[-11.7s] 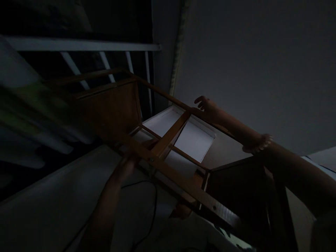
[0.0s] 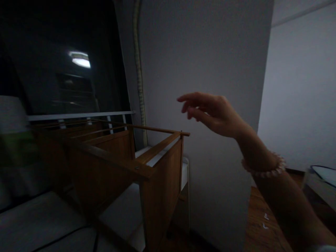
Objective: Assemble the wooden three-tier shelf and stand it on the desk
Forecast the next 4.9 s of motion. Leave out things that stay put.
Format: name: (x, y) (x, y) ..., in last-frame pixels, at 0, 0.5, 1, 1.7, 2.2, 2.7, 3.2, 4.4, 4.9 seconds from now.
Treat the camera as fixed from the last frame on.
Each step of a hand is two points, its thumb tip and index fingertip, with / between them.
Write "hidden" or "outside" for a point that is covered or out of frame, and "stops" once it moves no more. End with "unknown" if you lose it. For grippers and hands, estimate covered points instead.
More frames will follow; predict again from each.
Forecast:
wooden three-tier shelf: (108, 172) (108, 172) (124, 167) (125, 169) (126, 169) (126, 168) (125, 168) (127, 171) (128, 170)
small hex key: hidden (188, 104) (183, 125) (182, 127) (182, 126) (182, 124) stops
right hand: (188, 112)/(177, 103) (194, 101)/(192, 106) (186, 120)/(185, 126) (184, 123)/(183, 127) (181, 124)/(182, 127) (185, 121)/(182, 126) (182, 118)/(178, 122) (182, 121)/(181, 123) (182, 120)/(181, 122)

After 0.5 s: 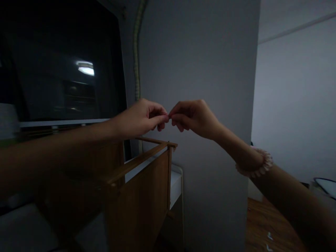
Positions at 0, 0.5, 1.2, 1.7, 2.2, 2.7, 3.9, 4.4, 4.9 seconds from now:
wooden three-tier shelf: (100, 182) (109, 179) (110, 181) (111, 181) (110, 180) (110, 180) (111, 184) stops
small hex key: (169, 117) (172, 136) (171, 138) (171, 137) stops
left hand: (170, 119)/(168, 125) (164, 142)/(169, 145) (167, 140)/(168, 143) (172, 141)/(173, 140) (174, 141)/(172, 142) (174, 142)/(172, 143) (177, 140)/(174, 139) stops
right hand: (174, 115)/(173, 120) (175, 131)/(173, 137) (172, 133)/(172, 138) (170, 135)/(172, 138) (174, 132)/(171, 136) (170, 129)/(166, 133) (171, 132)/(171, 133) (171, 130)/(171, 132) (168, 131)/(171, 134)

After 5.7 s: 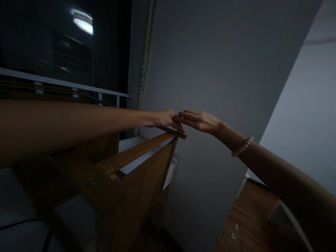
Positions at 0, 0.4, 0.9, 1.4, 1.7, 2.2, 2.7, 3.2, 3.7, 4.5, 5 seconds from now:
small hex key: (178, 118) (179, 120) (181, 124) (179, 123) (180, 123) (181, 123) (180, 122) (178, 120) (180, 122) (179, 119) (181, 122)
left hand: (182, 131)/(182, 131) (182, 130)/(183, 133) (185, 130)/(183, 133) (184, 131)/(177, 133) (184, 130)/(180, 133) (184, 131)/(175, 132) (182, 131)/(174, 134) (182, 131)/(176, 134) (184, 130)/(174, 132) (184, 131)/(180, 134) (184, 129)/(182, 134)
right hand: (185, 125)/(174, 120) (184, 126)/(178, 123) (184, 120)/(183, 125) (181, 118)/(180, 124) (181, 123)/(178, 123) (182, 118)/(183, 121) (181, 119)/(174, 119) (177, 119)/(173, 121) (180, 116)/(181, 116) (181, 118)/(177, 118) (185, 118)/(180, 121)

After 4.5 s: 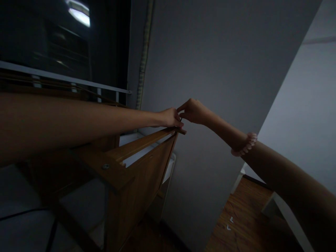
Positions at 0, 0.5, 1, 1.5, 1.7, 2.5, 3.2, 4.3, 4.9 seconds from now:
small hex key: (179, 115) (180, 118) (179, 117) (177, 116) (180, 120) (179, 119) (179, 123) hidden (179, 119)
right hand: (181, 114)/(176, 114) (185, 114)/(180, 118) (181, 113)/(173, 114) (181, 117)/(176, 119) (181, 118)/(179, 121) (187, 118)/(177, 120) (180, 117)/(179, 122) (174, 113)/(175, 111) (179, 112)/(179, 117)

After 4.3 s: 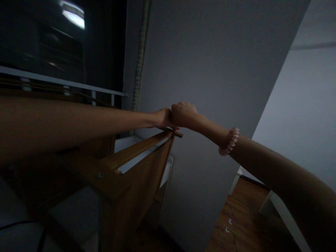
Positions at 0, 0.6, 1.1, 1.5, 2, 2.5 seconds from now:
right hand: (170, 116)/(172, 114) (176, 115)/(176, 120) (172, 115)/(179, 124) (176, 116)/(180, 120) (178, 120)/(176, 123) (179, 120)/(180, 124)

